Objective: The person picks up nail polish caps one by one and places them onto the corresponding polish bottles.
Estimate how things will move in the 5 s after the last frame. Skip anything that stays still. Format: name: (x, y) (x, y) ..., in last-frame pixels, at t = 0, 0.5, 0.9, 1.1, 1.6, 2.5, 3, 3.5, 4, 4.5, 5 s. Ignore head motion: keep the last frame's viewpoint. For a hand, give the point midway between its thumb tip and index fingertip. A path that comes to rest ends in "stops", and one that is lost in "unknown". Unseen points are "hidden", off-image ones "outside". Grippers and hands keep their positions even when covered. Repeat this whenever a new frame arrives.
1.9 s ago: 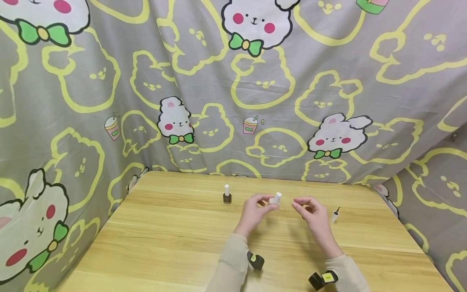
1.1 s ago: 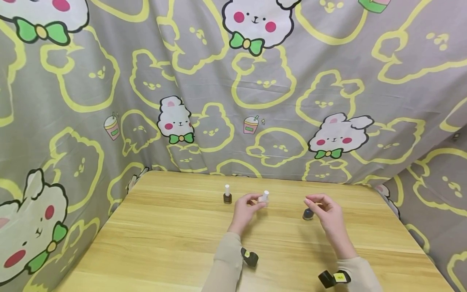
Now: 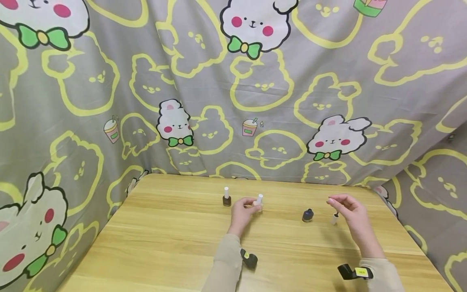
right hand: (331, 201) (340, 202) (345, 203) (346, 203) (351, 205) (352, 207) (352, 208) (352, 209) (349, 210) (344, 213) (341, 216)

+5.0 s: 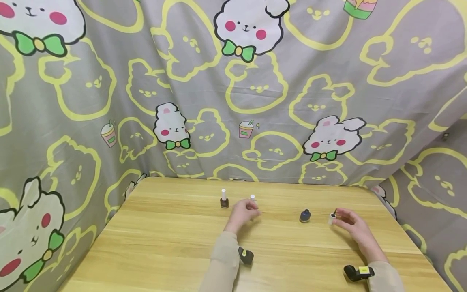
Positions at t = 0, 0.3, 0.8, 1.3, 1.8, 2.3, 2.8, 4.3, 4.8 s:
white nail polish brush cap: (332, 218) (332, 218) (332, 218) (332, 218) (332, 218) (332, 217) (334, 216) (332, 209) (329, 209)
left hand: (260, 213) (267, 215) (275, 218) (281, 219) (288, 221) (294, 221) (301, 217) (308, 217) (305, 219)
right hand: (338, 216) (337, 217) (335, 217) (333, 218) (332, 220) (334, 219) (336, 216) (333, 210) (330, 211)

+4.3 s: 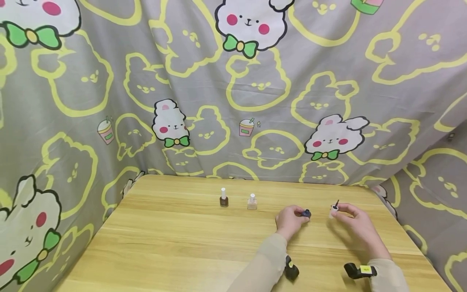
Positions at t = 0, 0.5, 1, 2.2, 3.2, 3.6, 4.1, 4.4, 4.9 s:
dark blue nail polish bottle: (306, 214) (302, 215) (298, 216) (293, 209) (294, 210) stops
white nail polish brush cap: (334, 210) (331, 210) (328, 208) (318, 207) stops
left hand: (309, 217) (306, 219) (301, 219) (297, 211) (298, 213) stops
right hand: (335, 211) (331, 211) (329, 210) (319, 208) stops

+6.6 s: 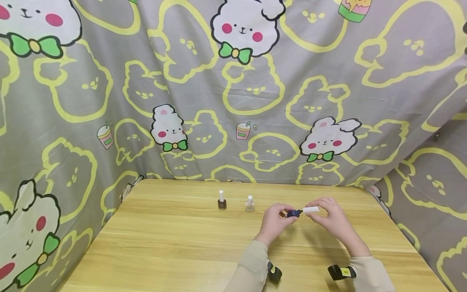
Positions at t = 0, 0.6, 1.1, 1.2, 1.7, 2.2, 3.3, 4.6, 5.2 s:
white nail polish brush cap: (311, 210) (308, 210) (308, 212) (308, 212) (306, 208) stops
right hand: (308, 213) (306, 214) (306, 216) (306, 217) (307, 206) (306, 202) (309, 208) (304, 205) (307, 210)

